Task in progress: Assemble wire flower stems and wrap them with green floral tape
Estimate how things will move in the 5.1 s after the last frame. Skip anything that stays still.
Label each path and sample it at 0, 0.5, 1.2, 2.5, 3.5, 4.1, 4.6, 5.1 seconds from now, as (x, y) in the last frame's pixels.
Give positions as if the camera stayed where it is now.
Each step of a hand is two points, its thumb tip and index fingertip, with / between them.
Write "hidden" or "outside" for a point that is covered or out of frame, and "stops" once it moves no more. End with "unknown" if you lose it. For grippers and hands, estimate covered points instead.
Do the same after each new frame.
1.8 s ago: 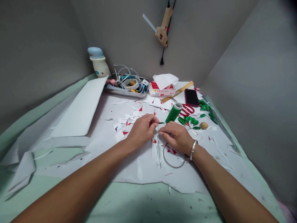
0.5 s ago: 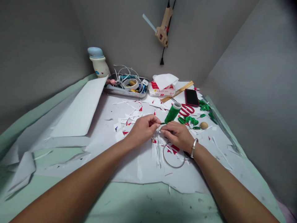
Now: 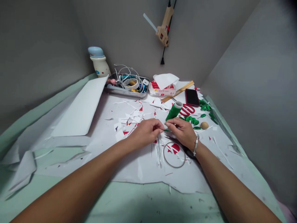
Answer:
thin green-wrapped wire stem: (165, 131) (163, 132) (164, 133) (165, 132) (161, 122) stops
left hand: (160, 131)/(164, 132) (157, 132)/(162, 133) (158, 133)/(162, 134) (159, 132)/(163, 133) (156, 124)/(158, 125) (156, 124)/(159, 125) (159, 126)/(161, 126) (157, 125)/(160, 126)
right hand: (168, 125)/(165, 126) (166, 128)/(162, 129) (167, 126)/(165, 128) (168, 125)/(165, 127) (162, 134)/(158, 135) (162, 134)/(160, 135) (164, 131)/(161, 132) (163, 136)/(162, 138)

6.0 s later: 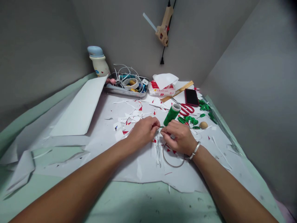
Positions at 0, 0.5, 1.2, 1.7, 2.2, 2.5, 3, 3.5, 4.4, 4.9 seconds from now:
thin green-wrapped wire stem: (161, 127) (165, 130) (164, 132) (161, 128) (159, 122) (165, 132) (162, 130) (160, 123) (164, 131) (160, 128)
right hand: (163, 134)/(162, 135) (166, 125)/(164, 127) (167, 125)/(164, 127) (164, 129)/(161, 131) (162, 134)/(159, 135) (167, 124)/(164, 127) (165, 128)/(162, 130) (162, 132)/(159, 134) (166, 124)/(163, 126) (163, 129)/(160, 130)

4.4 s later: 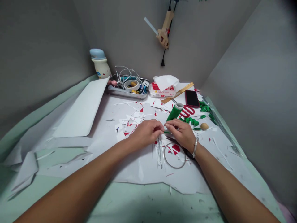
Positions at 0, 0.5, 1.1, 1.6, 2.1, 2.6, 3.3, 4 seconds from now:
thin green-wrapped wire stem: (166, 132) (162, 129) (162, 121) (166, 129) (162, 123) (165, 131) (159, 129) (161, 130)
left hand: (161, 132)/(164, 134) (157, 130)/(160, 132) (158, 123)/(160, 124) (162, 130)/(164, 131) (157, 125)/(160, 126) (160, 132)/(163, 133) (155, 130)/(159, 131) (156, 129)/(160, 131)
right hand: (167, 126)/(165, 128) (165, 130)/(162, 131) (163, 133)/(160, 135) (167, 125)/(164, 128) (162, 132)/(160, 133) (167, 125)/(164, 128) (163, 133)/(160, 134) (166, 130)/(162, 131)

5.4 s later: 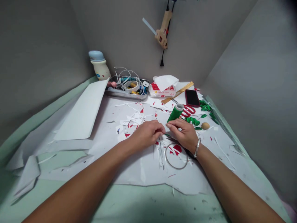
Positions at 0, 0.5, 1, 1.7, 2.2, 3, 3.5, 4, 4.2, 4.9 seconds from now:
thin green-wrapped wire stem: (166, 134) (163, 131) (162, 125) (162, 128) (162, 124) (162, 125) (166, 128) (162, 128) (162, 131) (163, 126)
left hand: (160, 133)/(165, 135) (156, 130)/(162, 132) (156, 126)/(160, 127) (156, 128)/(160, 130) (157, 125)/(159, 126) (157, 127)/(159, 128) (161, 130)/(163, 131) (156, 130)/(159, 131) (156, 132)/(160, 133) (158, 128)/(160, 129)
right hand: (170, 126)/(167, 128) (167, 131)/(163, 133) (163, 136)/(160, 137) (164, 134)/(161, 134) (163, 135)/(160, 137) (163, 137)/(161, 139) (167, 130)/(164, 131) (165, 135)/(162, 136) (167, 130)/(164, 132) (165, 134)/(162, 136)

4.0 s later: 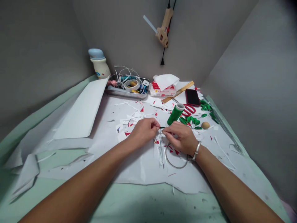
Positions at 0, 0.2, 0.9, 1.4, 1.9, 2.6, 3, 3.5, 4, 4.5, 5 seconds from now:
thin green-wrapped wire stem: (162, 127) (163, 130) (163, 125) (165, 135) (164, 124) (165, 133) (167, 133) (163, 124) (165, 133) (162, 124) (167, 127)
left hand: (156, 129)/(159, 130) (157, 131)/(160, 132) (158, 127)/(161, 128) (161, 135)/(163, 136) (160, 126)/(161, 126) (160, 133)/(164, 135) (164, 133)/(165, 134) (158, 125)/(160, 126) (160, 133)/(164, 134) (157, 125)/(160, 126) (162, 128)/(164, 129)
right hand: (165, 133)/(162, 135) (168, 129)/(164, 131) (165, 133)/(162, 135) (167, 129)/(164, 131) (165, 132)/(162, 134) (168, 127)/(166, 129) (168, 126)/(165, 127) (163, 135)/(161, 136) (167, 128)/(164, 130) (164, 135)/(161, 136) (168, 127)/(165, 129)

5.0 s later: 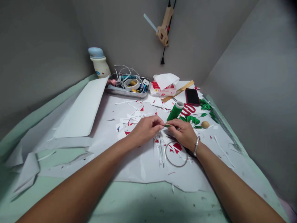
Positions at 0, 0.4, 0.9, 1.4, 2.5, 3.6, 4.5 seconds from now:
left hand: (162, 127)/(164, 128) (156, 130)/(162, 132) (158, 124)/(160, 125) (161, 125)/(164, 126) (158, 129)/(163, 132) (158, 123)/(161, 124) (157, 128)/(161, 130)
right hand: (168, 126)/(165, 128) (167, 129)/(164, 130) (164, 133)/(161, 134) (166, 128)/(163, 129) (167, 128)/(164, 129) (163, 133)/(160, 134) (166, 131)/(162, 131)

